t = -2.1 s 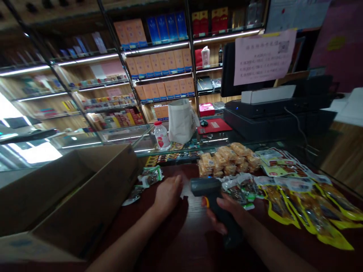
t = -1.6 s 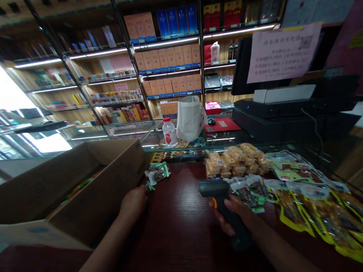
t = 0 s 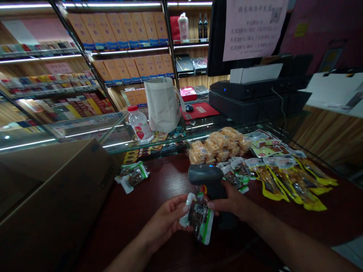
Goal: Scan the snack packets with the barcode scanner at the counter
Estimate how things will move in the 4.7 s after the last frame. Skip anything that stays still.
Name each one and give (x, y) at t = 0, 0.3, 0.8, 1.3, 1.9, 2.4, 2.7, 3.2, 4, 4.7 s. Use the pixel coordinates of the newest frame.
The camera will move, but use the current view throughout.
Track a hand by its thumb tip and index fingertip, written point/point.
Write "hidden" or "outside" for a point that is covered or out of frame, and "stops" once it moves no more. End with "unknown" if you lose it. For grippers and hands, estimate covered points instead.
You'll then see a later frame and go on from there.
black handheld barcode scanner: (213, 185) (213, 182) (209, 184) (209, 183) (210, 184) (210, 205) (213, 200) (216, 200) (212, 193) (212, 181)
clear green-edged snack packet: (198, 218) (192, 206) (170, 183) (166, 178) (167, 177) (209, 172) (215, 174) hidden hidden hidden
clear green-edged snack packet: (134, 177) (134, 177) (134, 177) (134, 177) (134, 177) (134, 177) (134, 177) (134, 177) (148, 190) (191, 207)
left hand: (189, 207)/(195, 199) (184, 203)/(184, 202) (165, 184)/(159, 191) (164, 183)/(157, 187) (164, 184)/(159, 187) (204, 175)/(195, 175) (209, 167)/(206, 170) (159, 181)/(159, 179) (155, 195)/(145, 190) (190, 218)/(189, 209)
right hand: (207, 207)/(203, 194) (206, 198)/(203, 190) (207, 186)/(205, 192) (206, 186)/(206, 194) (206, 186)/(208, 197) (223, 222)/(204, 223) (224, 215)/(205, 217) (219, 209)/(204, 210) (210, 201)/(201, 199) (202, 200)/(204, 189)

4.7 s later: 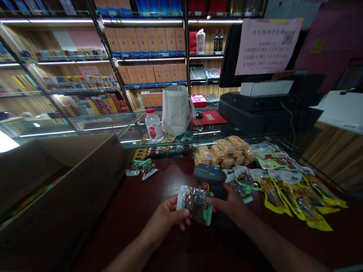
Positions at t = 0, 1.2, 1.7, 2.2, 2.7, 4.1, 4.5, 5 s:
black handheld barcode scanner: (216, 184) (210, 188) (212, 189) (226, 182) (226, 178) (216, 187) (211, 187) (215, 185)
clear green-edged snack packet: (195, 204) (173, 181) (174, 180) (184, 185) (200, 185) (196, 189) stops
clear green-edged snack packet: (149, 171) (149, 171) (149, 171) (149, 171) (149, 171) (169, 182) (189, 207) (193, 201)
left hand: (193, 213)/(191, 206) (173, 190)/(173, 192) (173, 190)/(175, 195) (180, 189)/(175, 195) (194, 183)/(190, 184) (175, 194)/(169, 185) (194, 222)/(187, 216) (187, 213)/(191, 213)
right hand: (205, 199)/(207, 190) (207, 192)/(207, 201) (207, 191)/(209, 206) (226, 175)/(216, 183) (228, 173)/(216, 181) (212, 186)/(209, 191) (204, 208)/(205, 189) (206, 207)/(209, 198)

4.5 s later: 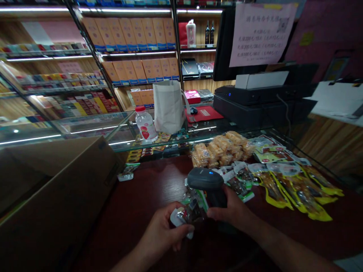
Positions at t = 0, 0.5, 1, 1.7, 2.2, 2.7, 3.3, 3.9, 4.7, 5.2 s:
black handheld barcode scanner: (211, 188) (215, 186) (216, 185) (213, 188) (213, 189) (215, 187) (216, 186) (231, 176) (223, 181) (217, 186)
clear green-edged snack packet: (189, 215) (194, 208) (193, 199) (169, 176) (169, 177) (170, 176) (170, 176) (202, 180) (194, 186) (194, 186)
clear green-edged snack packet: (128, 172) (128, 172) (128, 172) (128, 172) (128, 172) (128, 172) (128, 172) (128, 172) (139, 174) (183, 222)
left hand: (195, 228)/(187, 221) (187, 221)/(191, 219) (183, 207)/(184, 209) (166, 185)/(160, 189) (165, 185)/(161, 187) (165, 184)/(163, 186) (164, 184)/(162, 186) (194, 179)/(188, 182) (132, 184)/(139, 175) (180, 202)/(188, 195)
right hand: (205, 212)/(205, 191) (207, 210)/(209, 199) (206, 203)/(209, 199) (209, 194)/(208, 202) (208, 194)/(208, 201) (210, 190)/(212, 202) (211, 189)/(211, 198) (231, 169)/(219, 178) (222, 177)/(213, 186) (213, 187)/(207, 191)

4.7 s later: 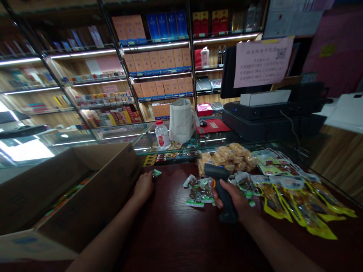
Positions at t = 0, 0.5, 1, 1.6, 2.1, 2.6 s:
black handheld barcode scanner: (221, 184) (215, 187) (217, 184) (218, 182) (212, 185) (212, 187)
clear green-edged snack packet: (155, 174) (184, 206) (196, 190) (196, 188) (181, 176) (181, 175)
left hand: (149, 181)/(155, 175) (184, 196)/(191, 191) (190, 199)/(185, 181) (191, 197)/(195, 196) (180, 184)/(179, 186) (179, 184)/(180, 189)
right hand: (219, 179)/(213, 187) (211, 187)/(207, 191) (208, 193)/(212, 190) (207, 192)/(213, 191) (209, 188)/(208, 195) (208, 190)/(209, 199)

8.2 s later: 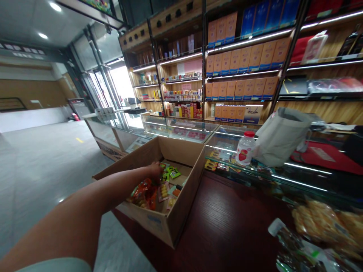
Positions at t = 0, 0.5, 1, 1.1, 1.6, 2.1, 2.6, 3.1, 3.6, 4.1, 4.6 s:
lime green sausage packet: hidden (172, 149) outside outside outside outside outside outside outside outside (304, 262)
left hand: (157, 185)/(163, 174) (168, 153)/(169, 148) outside outside outside outside outside outside outside outside/(281, 264) (296, 259)/(281, 249)

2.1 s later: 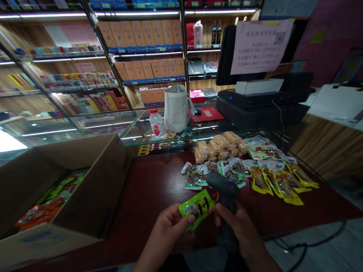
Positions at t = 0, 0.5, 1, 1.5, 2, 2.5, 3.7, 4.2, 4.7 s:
black handheld barcode scanner: (226, 196) (226, 195) (219, 202) (224, 207) (221, 210) (216, 210) (270, 214) (272, 213) (329, 223)
lime green sausage packet: (197, 209) (201, 207) (189, 200) (176, 191) (178, 192) (179, 184) (182, 155) (179, 158) (250, 195)
left hand: (198, 218)/(194, 218) (200, 219)/(197, 205) (193, 207)/(191, 197) (173, 197)/(166, 209) (171, 190)/(169, 194) (172, 186)/(171, 186) (179, 152)/(176, 155) (176, 157)/(174, 161) (250, 190)/(239, 193)
right hand: (215, 201)/(215, 206) (210, 206)/(214, 198) (206, 212)/(210, 212) (215, 214)/(217, 222) (214, 220)/(216, 231) (211, 221)/(214, 230) (264, 222)/(259, 238) (266, 219)/(261, 233) (318, 218)/(302, 212)

